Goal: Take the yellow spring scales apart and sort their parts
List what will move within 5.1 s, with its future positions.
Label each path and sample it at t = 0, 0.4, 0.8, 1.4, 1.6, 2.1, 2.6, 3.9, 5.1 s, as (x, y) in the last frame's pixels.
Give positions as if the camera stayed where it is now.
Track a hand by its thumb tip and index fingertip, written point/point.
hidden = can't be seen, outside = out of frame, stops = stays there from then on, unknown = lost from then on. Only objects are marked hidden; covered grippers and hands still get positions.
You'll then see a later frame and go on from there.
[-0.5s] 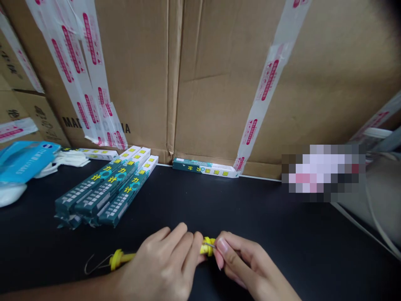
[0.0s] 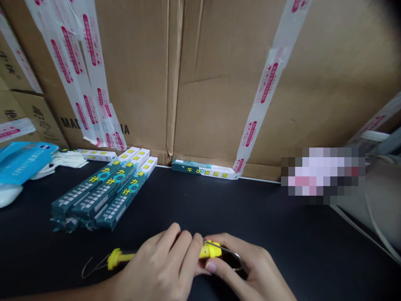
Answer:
yellow spring scale with metal ring: (165, 254) (161, 259) (160, 260) (159, 261) (160, 256) (160, 255) (164, 256) (159, 250) (156, 259)
left hand: (200, 257)/(198, 238) (204, 260)/(198, 241) (197, 262)/(199, 244) (189, 262)/(198, 246) (194, 261)/(198, 243) (202, 260)/(202, 239) (209, 271)/(199, 253) (187, 254)/(186, 246) (175, 247)/(186, 252)
right hand: (202, 258)/(199, 250) (202, 256)/(196, 249) (204, 244)/(201, 257) (205, 254)/(199, 258) (203, 254)/(197, 251) (211, 242)/(200, 234) (217, 234)/(203, 246) (208, 246)/(205, 243) (206, 260)/(198, 243)

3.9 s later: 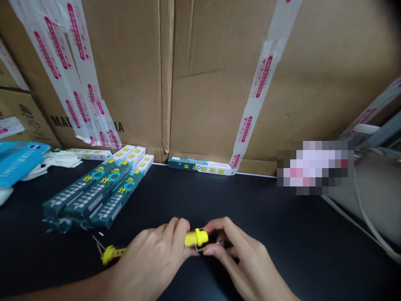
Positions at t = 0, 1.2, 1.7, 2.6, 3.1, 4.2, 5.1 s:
yellow spring scale with metal ring: (157, 247) (153, 255) (158, 251) (181, 233) (183, 231) (204, 214) (193, 212)
left hand: (184, 249)/(183, 241) (172, 243)/(183, 247) (178, 247)/(189, 238) (192, 243)/(182, 229) (188, 233)/(168, 237) (165, 210)/(155, 218) (174, 219)/(171, 210)
right hand: (205, 241)/(202, 237) (203, 254)/(194, 238) (198, 257)/(190, 233) (204, 253)/(205, 226) (213, 243)/(207, 227) (234, 223)/(232, 217) (230, 214)/(225, 201)

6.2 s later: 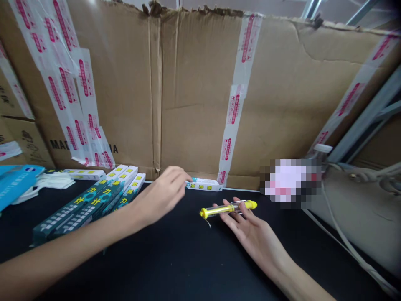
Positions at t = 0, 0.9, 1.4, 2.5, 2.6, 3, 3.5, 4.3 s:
yellow spring scale with metal ring: (228, 208) (254, 199) (270, 197) (274, 203) (276, 202) (296, 210) (274, 202) (260, 205)
long teal and white box: (190, 183) (178, 226) (176, 233) (179, 228) (179, 228) (180, 230) stops
left hand: (182, 188)/(190, 184) (136, 234)/(158, 216) (140, 245)/(149, 228) (137, 241)/(147, 221) (137, 240)/(147, 221) (138, 241)/(148, 223) (138, 241)/(148, 224) (137, 239)/(151, 225)
right hand: (238, 203)/(236, 200) (254, 198)/(248, 192) (264, 191)/(257, 191) (255, 205)/(253, 202) (255, 204)/(255, 201) (260, 207)/(264, 205) (257, 200)/(256, 198) (243, 205)/(241, 206)

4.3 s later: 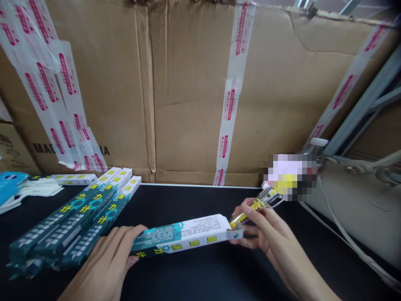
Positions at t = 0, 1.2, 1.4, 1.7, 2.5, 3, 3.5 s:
yellow spring scale with metal ring: (260, 203) (219, 221) (217, 221) (207, 223) (201, 230) (186, 231) (180, 232)
left hand: (131, 248)/(146, 231) (134, 252)/(143, 229) (136, 248)/(145, 227) (139, 248)/(145, 229) (138, 250)/(143, 230) (138, 247)/(141, 230) (137, 247)/(141, 230)
right hand: (244, 204)/(241, 205) (237, 216)/(228, 209) (241, 208)/(227, 208) (235, 210)/(227, 205) (234, 214)/(222, 203) (234, 213)/(224, 209) (232, 215)/(223, 213)

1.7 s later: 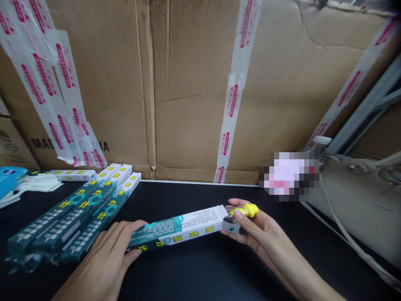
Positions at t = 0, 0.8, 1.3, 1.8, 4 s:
yellow spring scale with metal ring: (207, 221) (201, 227) (185, 228) (180, 230) hidden
long teal and white box: (175, 229) (175, 231) (171, 230) (170, 232) (171, 251)
right hand: (236, 208)/(228, 202) (235, 212)/(222, 201) (235, 211)/(224, 206) (233, 212)/(223, 210) (225, 220)/(217, 214)

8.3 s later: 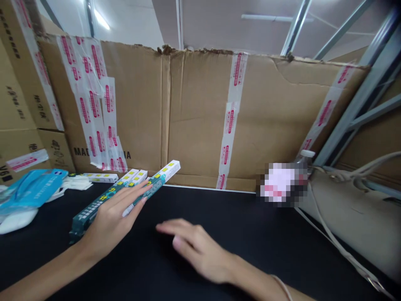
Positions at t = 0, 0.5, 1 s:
left hand: (146, 201)/(153, 186) (142, 204)/(153, 189) (145, 208)/(156, 194)
right hand: (174, 237)/(159, 222) (143, 227)/(145, 204) (216, 239)/(191, 228)

